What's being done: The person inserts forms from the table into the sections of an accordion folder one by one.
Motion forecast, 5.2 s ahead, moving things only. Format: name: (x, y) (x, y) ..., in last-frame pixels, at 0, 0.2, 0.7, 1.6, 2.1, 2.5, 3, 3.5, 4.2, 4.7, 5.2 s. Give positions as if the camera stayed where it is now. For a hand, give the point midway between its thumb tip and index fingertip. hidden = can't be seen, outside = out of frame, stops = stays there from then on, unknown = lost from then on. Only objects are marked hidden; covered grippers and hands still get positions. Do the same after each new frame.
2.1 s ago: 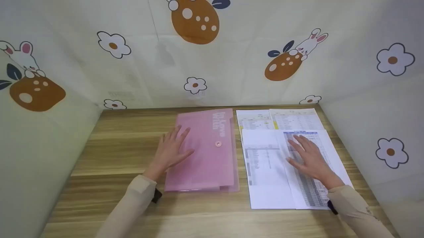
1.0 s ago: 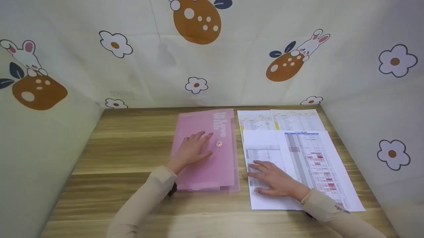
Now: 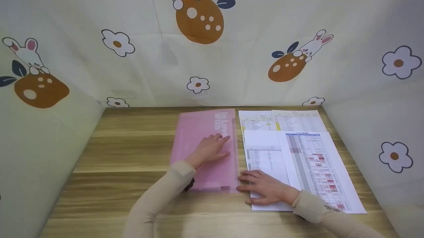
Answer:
left hand: (227, 147) (230, 146) (234, 148) (232, 146) (232, 142) (232, 139) (230, 135) (227, 130) (221, 124) (217, 122) (217, 121)

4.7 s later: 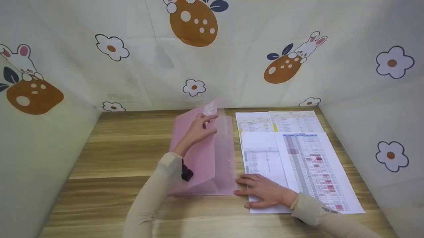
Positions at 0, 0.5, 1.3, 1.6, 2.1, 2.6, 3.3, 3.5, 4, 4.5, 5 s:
right hand: (238, 201) (238, 201) (240, 196) (245, 184) (261, 167) (277, 156) (305, 147) (310, 148) (322, 151) (330, 153) (332, 160)

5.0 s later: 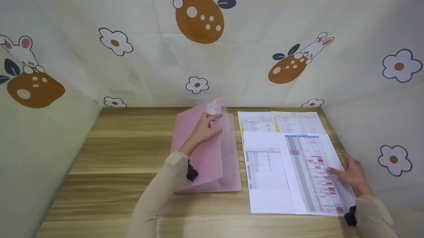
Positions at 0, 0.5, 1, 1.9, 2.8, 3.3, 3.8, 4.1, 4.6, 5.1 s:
form with blue header and red cells: (316, 171) (316, 171) (316, 171) (318, 171) (324, 165) (322, 155) (319, 145) (310, 146) (296, 145) (283, 143)
right hand: (334, 162) (334, 165) (334, 166) (337, 166) (347, 155) (348, 148) (347, 141) (337, 142) (318, 144) (305, 143)

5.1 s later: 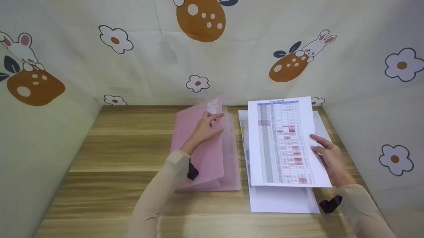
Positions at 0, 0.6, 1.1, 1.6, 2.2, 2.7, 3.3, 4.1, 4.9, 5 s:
form with blue header and red cells: (284, 142) (273, 136) (263, 134) (251, 139) (236, 140) (226, 140) (222, 141) (213, 141) (203, 144) (202, 144)
right hand: (306, 142) (295, 139) (287, 140) (272, 143) (259, 140) (249, 140) (246, 145) (240, 152) (225, 155) (224, 156)

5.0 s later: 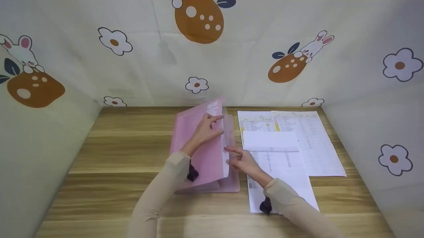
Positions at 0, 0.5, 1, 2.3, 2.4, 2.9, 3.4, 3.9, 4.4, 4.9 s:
right hand: (223, 157) (221, 158) (225, 154) (273, 145) (276, 146) (288, 151) (297, 158) stops

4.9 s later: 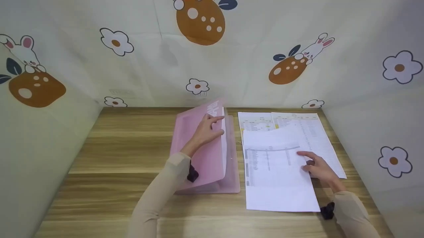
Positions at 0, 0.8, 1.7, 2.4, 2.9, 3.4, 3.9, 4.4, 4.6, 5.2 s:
white form with gray table: (277, 167) (280, 156) (285, 142) (287, 133) (283, 133) (275, 137) (269, 141) (263, 145) (261, 147) (251, 149)
right hand: (297, 162) (303, 153) (311, 143) (311, 141) (306, 141) (299, 144) (292, 147) (285, 149) (282, 150) (273, 150)

